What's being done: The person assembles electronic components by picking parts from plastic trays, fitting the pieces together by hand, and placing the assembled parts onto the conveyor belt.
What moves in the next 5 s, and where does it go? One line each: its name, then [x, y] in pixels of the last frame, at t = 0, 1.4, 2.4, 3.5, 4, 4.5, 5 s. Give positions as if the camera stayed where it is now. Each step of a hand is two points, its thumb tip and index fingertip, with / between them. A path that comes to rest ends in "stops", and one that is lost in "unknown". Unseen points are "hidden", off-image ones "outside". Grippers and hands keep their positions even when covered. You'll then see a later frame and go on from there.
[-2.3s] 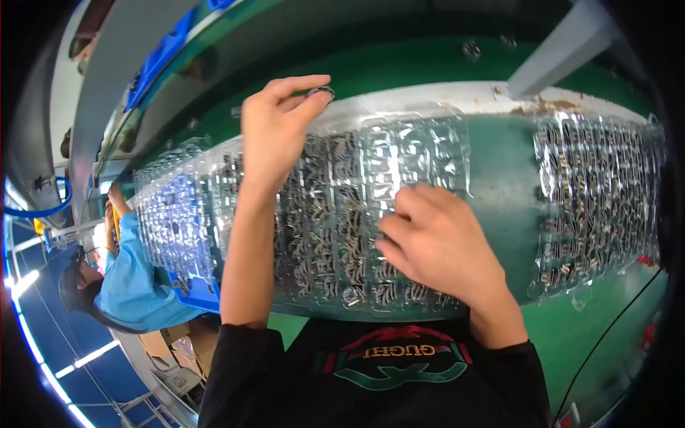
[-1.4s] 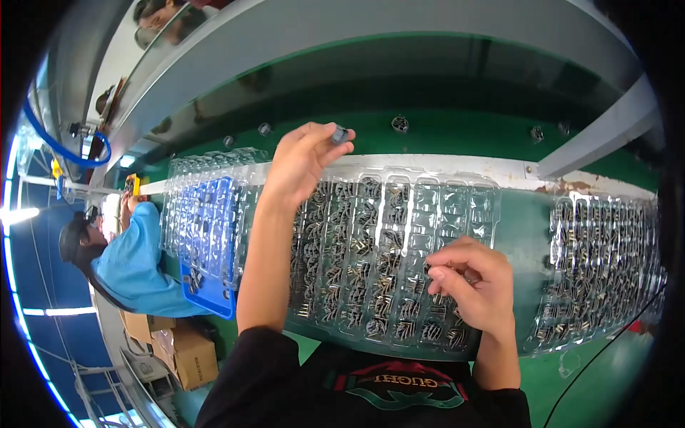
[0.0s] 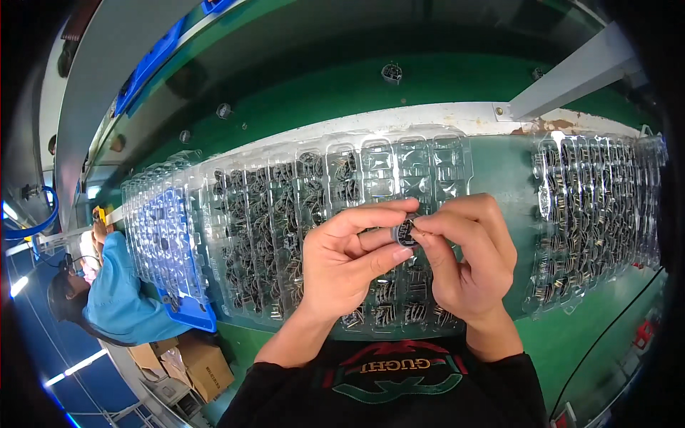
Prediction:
round gray plastic housing: [401, 232] [480, 82] stops
round gray plastic housing: [223, 110] hidden [397, 230] [337, 124] [457, 83] stops
round gray plastic housing: [185, 136] [185, 136] [185, 136] [185, 136] [269, 80] [318, 119] [401, 222]
black insert with metal pins: hidden hidden hidden hidden hidden [409, 224] [423, 225]
left hand: [400, 259]/[396, 218] [301, 90]/[287, 79] [385, 254]/[390, 204] [325, 124]/[326, 110] [292, 83]/[289, 69] [324, 129]/[316, 107] [378, 237]/[395, 189]
right hand: [416, 229]/[424, 218] [387, 282]/[404, 275] [423, 235]/[431, 216] [438, 282]/[446, 282] [443, 264]/[427, 259] [412, 225]/[407, 206] [422, 224]/[436, 210]

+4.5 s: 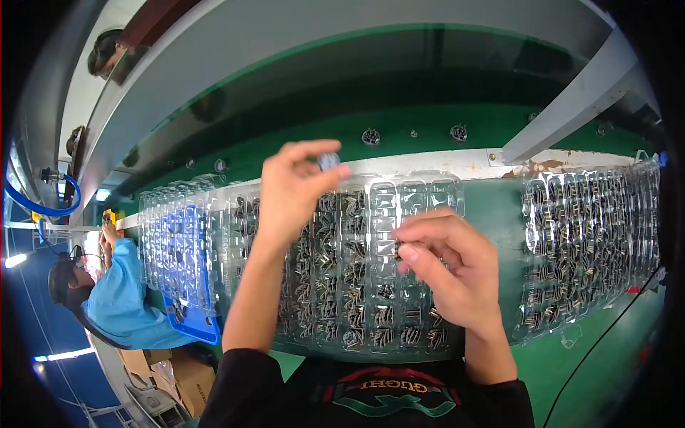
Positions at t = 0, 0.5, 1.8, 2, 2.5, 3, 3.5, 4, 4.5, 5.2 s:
round gray plastic housing: [329, 162] [392, 248] [378, 243] [335, 172] [337, 133] [348, 127] stops
round gray plastic housing: [221, 166] [221, 166] [221, 166] [221, 166] [221, 166] [274, 148] [337, 217] [386, 249] [382, 243] [339, 140]
left hand: [333, 170]/[327, 150] [373, 260]/[389, 222] [373, 250]/[376, 225] [330, 177]/[331, 161] [328, 130]/[321, 121] [288, 154]/[282, 138] [339, 221]/[359, 197] [373, 251]/[394, 235] [389, 257]/[399, 228] [338, 138]/[332, 130]
right hand: [400, 250]/[396, 235] [409, 250]/[419, 238] [399, 260]/[398, 242] [390, 304]/[395, 295] [382, 323]/[387, 319] [378, 322]/[368, 316] [401, 271]/[400, 250] [409, 259]/[404, 244] [404, 256]/[399, 241] [388, 320]/[394, 312]

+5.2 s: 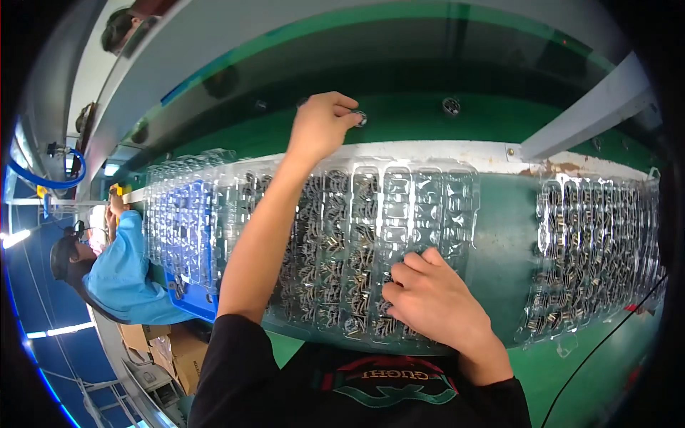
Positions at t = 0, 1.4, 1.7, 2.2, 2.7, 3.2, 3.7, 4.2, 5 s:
round gray plastic housing: [360, 119] [537, 119] stops
round gray plastic housing: [303, 103] [409, 238] [406, 233] [411, 245] [416, 228] [413, 232] [409, 203] [373, 114] [426, 113]
round gray plastic housing: [260, 105] [260, 105] [260, 105] [260, 105] [260, 105] [260, 105] [260, 105] [260, 105] [409, 85]
black insert with metal pins: hidden [425, 235] [421, 238] [416, 248] [422, 232] [413, 232] hidden hidden hidden
left hand: [357, 118]/[352, 109] [408, 258]/[413, 205] [404, 255]/[408, 204] [408, 267]/[420, 222] [415, 248]/[419, 203] [407, 249]/[411, 195] [412, 202]/[415, 159] [371, 113]/[371, 102] [392, 73]/[417, 70]
right hand: [395, 309]/[401, 302] [427, 243]/[432, 224] [428, 242]/[436, 230] [423, 247]/[426, 235] [427, 233]/[430, 219] [424, 229]/[422, 213] [442, 235]/[435, 210] [397, 280]/[400, 279] [425, 251]/[421, 241]

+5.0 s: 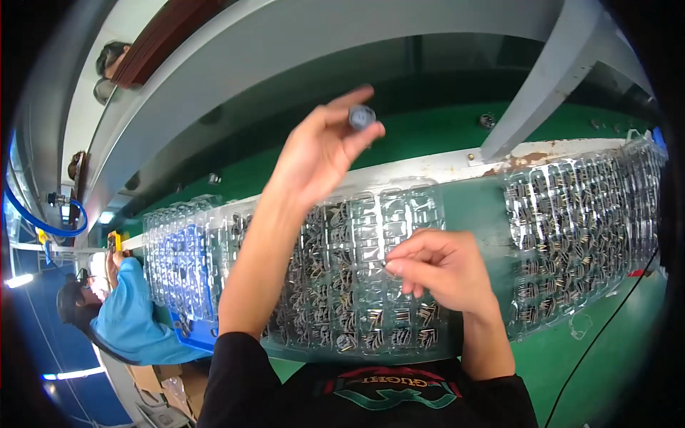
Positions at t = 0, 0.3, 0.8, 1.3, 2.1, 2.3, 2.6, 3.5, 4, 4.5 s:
round gray plastic housing: [454, 122] [494, 118] stops
round gray plastic housing: [362, 117] [345, 238] [355, 253] [365, 263] [356, 266] [354, 263] [354, 268] [322, 230] [357, 158] [371, 153]
round gray plastic housing: [213, 179] [213, 179] [213, 179] [213, 179] [213, 179] [213, 179] [213, 179] [213, 179] [213, 179] [311, 154]
black insert with metal pins: hidden [393, 260] [390, 253] [390, 261] [389, 263] [398, 257] [373, 269] hidden hidden hidden
left hand: [344, 109]/[369, 100] [317, 235]/[347, 211] [341, 261]/[358, 230] [360, 275]/[381, 240] [349, 272]/[377, 244] [360, 280]/[372, 240] [370, 290]/[363, 250] [336, 227]/[338, 204] [353, 153]/[348, 144] [319, 163]/[311, 147]
right hand: [394, 266]/[390, 258] [399, 265]/[395, 249] [399, 259]/[396, 243] [394, 281]/[388, 263] [392, 288]/[387, 271] [398, 268]/[403, 253] [386, 267]/[387, 255] [386, 301]/[372, 289] [372, 329]/[383, 321] [381, 295]/[367, 277]

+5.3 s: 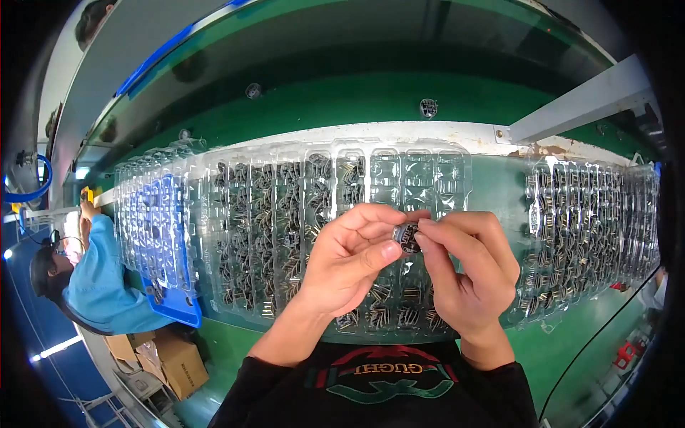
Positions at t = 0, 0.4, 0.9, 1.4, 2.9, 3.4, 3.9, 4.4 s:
round gray plastic housing: [404, 236] [402, 240] [352, 150] [461, 92] stops
round gray plastic housing: [254, 91] [254, 91] [254, 91] hidden [398, 221] [331, 128] [470, 103] [470, 103]
round gray plastic housing: [185, 135] [185, 135] [185, 135] [185, 135] [185, 135] [229, 132] [276, 132] [323, 135]
left hand: [391, 244]/[399, 214] [402, 249]/[406, 215] [340, 146]/[339, 129] [352, 82]/[347, 72] [396, 241]/[401, 202] [327, 128]/[326, 111] [298, 99]/[294, 81] [323, 156]/[327, 124]
right hand: [423, 236]/[428, 222] [428, 238]/[422, 223] [428, 292]/[427, 286] [392, 297]/[399, 295] [410, 223]/[413, 209] [399, 299]/[389, 292] [392, 302]/[398, 298] [410, 272]/[407, 251]

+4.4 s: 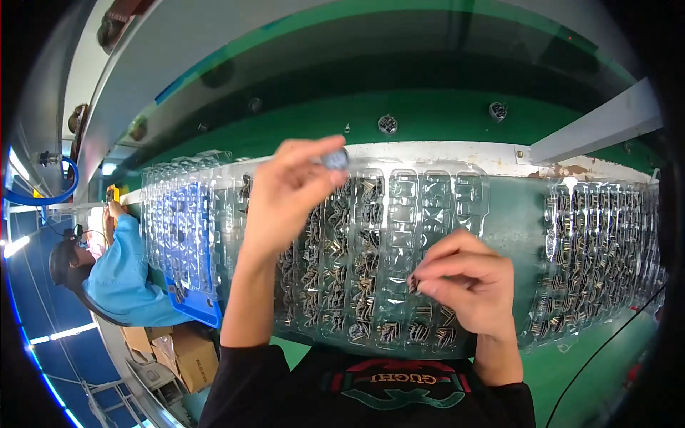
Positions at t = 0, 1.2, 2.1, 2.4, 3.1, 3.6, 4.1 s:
round gray plastic housing: [335, 159] [378, 250] [374, 115] stops
round gray plastic housing: [255, 105] [255, 105] [304, 87] [318, 101] [412, 253] [411, 254] [410, 264]
black insert with metal pins: hidden hidden hidden [421, 289] [430, 254] [421, 260] [414, 265]
left hand: [339, 176]/[342, 144] [367, 260]/[377, 233] [312, 93]/[311, 79] [328, 114]/[329, 91] [399, 254]/[409, 221] [408, 276]/[412, 232] [406, 285]/[412, 246]
right hand: [417, 293]/[414, 274] [457, 277]/[449, 260] [432, 319]/[435, 313] [441, 309]/[433, 295] [431, 255]/[434, 238] [434, 258]/[436, 244] [430, 269]/[427, 249]

